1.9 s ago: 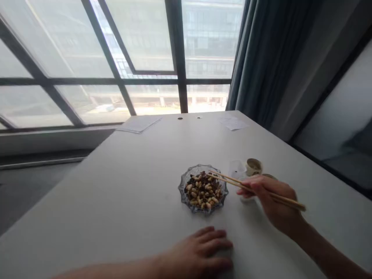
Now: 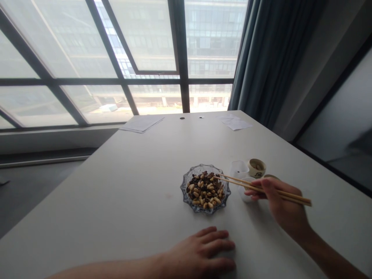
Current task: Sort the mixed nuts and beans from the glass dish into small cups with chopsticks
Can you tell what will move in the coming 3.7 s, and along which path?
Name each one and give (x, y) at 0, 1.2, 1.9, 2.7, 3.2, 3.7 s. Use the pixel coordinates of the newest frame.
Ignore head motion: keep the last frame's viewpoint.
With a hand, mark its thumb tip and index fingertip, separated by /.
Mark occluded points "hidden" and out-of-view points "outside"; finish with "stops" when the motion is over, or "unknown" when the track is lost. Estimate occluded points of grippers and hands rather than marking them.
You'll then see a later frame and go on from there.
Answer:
pair of wooden chopsticks: (263, 189) (306, 182) (311, 182) (235, 192) (312, 186) (296, 183)
right hand: (259, 179)/(252, 183) (300, 169)/(292, 170) (304, 169)/(295, 172) (231, 183)/(225, 189) (311, 173)/(300, 177) (289, 172)/(280, 174)

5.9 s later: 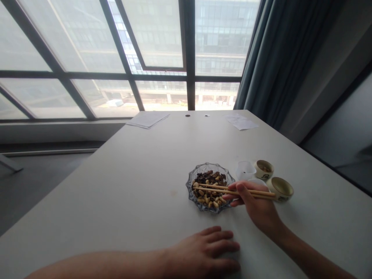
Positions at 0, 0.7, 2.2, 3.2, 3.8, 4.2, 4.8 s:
pair of wooden chopsticks: (236, 191) (238, 190) (307, 195) (246, 203) (313, 191) (231, 196) (232, 191)
right hand: (235, 182)/(228, 189) (232, 184)/(227, 189) (298, 187)/(288, 183) (238, 201)/(229, 201) (298, 181)/(288, 181) (222, 200)/(218, 199) (228, 186)/(221, 192)

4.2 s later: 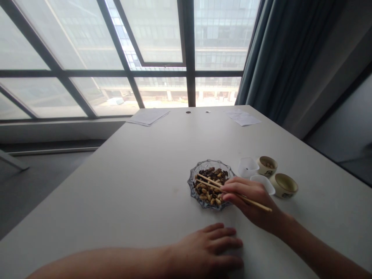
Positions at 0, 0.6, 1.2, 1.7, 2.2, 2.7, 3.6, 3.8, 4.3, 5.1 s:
pair of wooden chopsticks: (234, 193) (235, 188) (350, 186) (297, 190) (257, 191) (340, 204) (261, 199) (288, 204) (338, 211) (273, 200)
pale nut: hidden hidden hidden hidden hidden hidden (217, 182) (225, 175) hidden hidden
right hand: (224, 197)/(220, 197) (231, 183)/(224, 190) (338, 171)/(329, 173) (284, 182)/(275, 184) (249, 192)/(242, 192) (347, 198)/(330, 193) (252, 197)/(247, 203) (272, 197)/(265, 200) (336, 207)/(317, 200) (264, 197)/(260, 207)

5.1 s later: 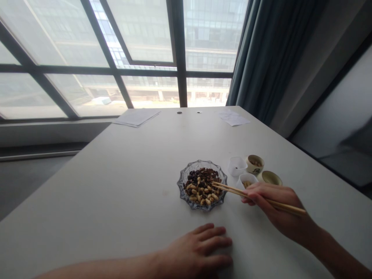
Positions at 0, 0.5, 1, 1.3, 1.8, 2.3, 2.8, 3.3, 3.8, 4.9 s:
pair of wooden chopsticks: (259, 198) (254, 198) (315, 182) (302, 181) (233, 187) (303, 188) (318, 194) (242, 188) (247, 190) (318, 198)
light brown nut: hidden hidden hidden hidden (198, 179) (231, 162) hidden hidden hidden hidden
right hand: (250, 196)/(247, 205) (243, 194)/(243, 206) (297, 176)/(288, 176) (284, 174)/(277, 176) (226, 181)/(223, 192) (290, 175)/(283, 175) (313, 181)/(304, 181) (235, 178)/(232, 185) (240, 178)/(236, 187) (318, 185)/(305, 185)

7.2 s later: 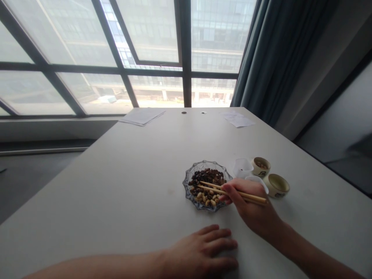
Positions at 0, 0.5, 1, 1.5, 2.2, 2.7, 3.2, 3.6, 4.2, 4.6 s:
pair of wooden chopsticks: (232, 193) (271, 195) (260, 213) (325, 203) (239, 197) (230, 194) (231, 195) (316, 193) (328, 187) (250, 205)
brown nut: hidden hidden (218, 175) (249, 166) hidden hidden hidden hidden hidden hidden
brown nut: hidden hidden hidden hidden hidden hidden (193, 186) (245, 160) hidden hidden
right hand: (224, 185)/(223, 201) (259, 184)/(252, 193) (249, 211)/(242, 208) (323, 192)/(309, 188) (234, 191)/(228, 200) (225, 192)/(222, 199) (227, 187)/(220, 196) (317, 182)/(305, 179) (311, 172)/(302, 176) (243, 201)/(241, 216)

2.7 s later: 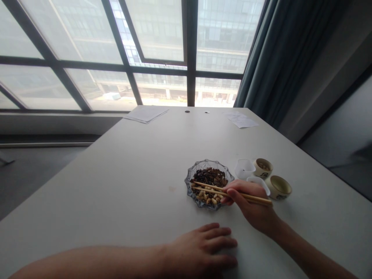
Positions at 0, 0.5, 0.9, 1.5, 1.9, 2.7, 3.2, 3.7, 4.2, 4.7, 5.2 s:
pair of wooden chopsticks: (232, 194) (232, 194) (320, 196) (332, 190) (252, 205) (309, 191) (327, 183) (252, 199) (247, 201) (284, 202) (326, 201)
brown nut: hidden (195, 184) (247, 161) hidden hidden hidden hidden hidden hidden hidden hidden
right hand: (227, 191)/(223, 198) (229, 187)/(222, 195) (321, 185)/(309, 182) (315, 175)/(305, 178) (245, 201)/(243, 215) (297, 179)/(289, 179) (310, 169)/(306, 172) (243, 193)/(242, 206) (239, 197)/(236, 207) (277, 192)/(266, 193) (330, 198)/(312, 193)

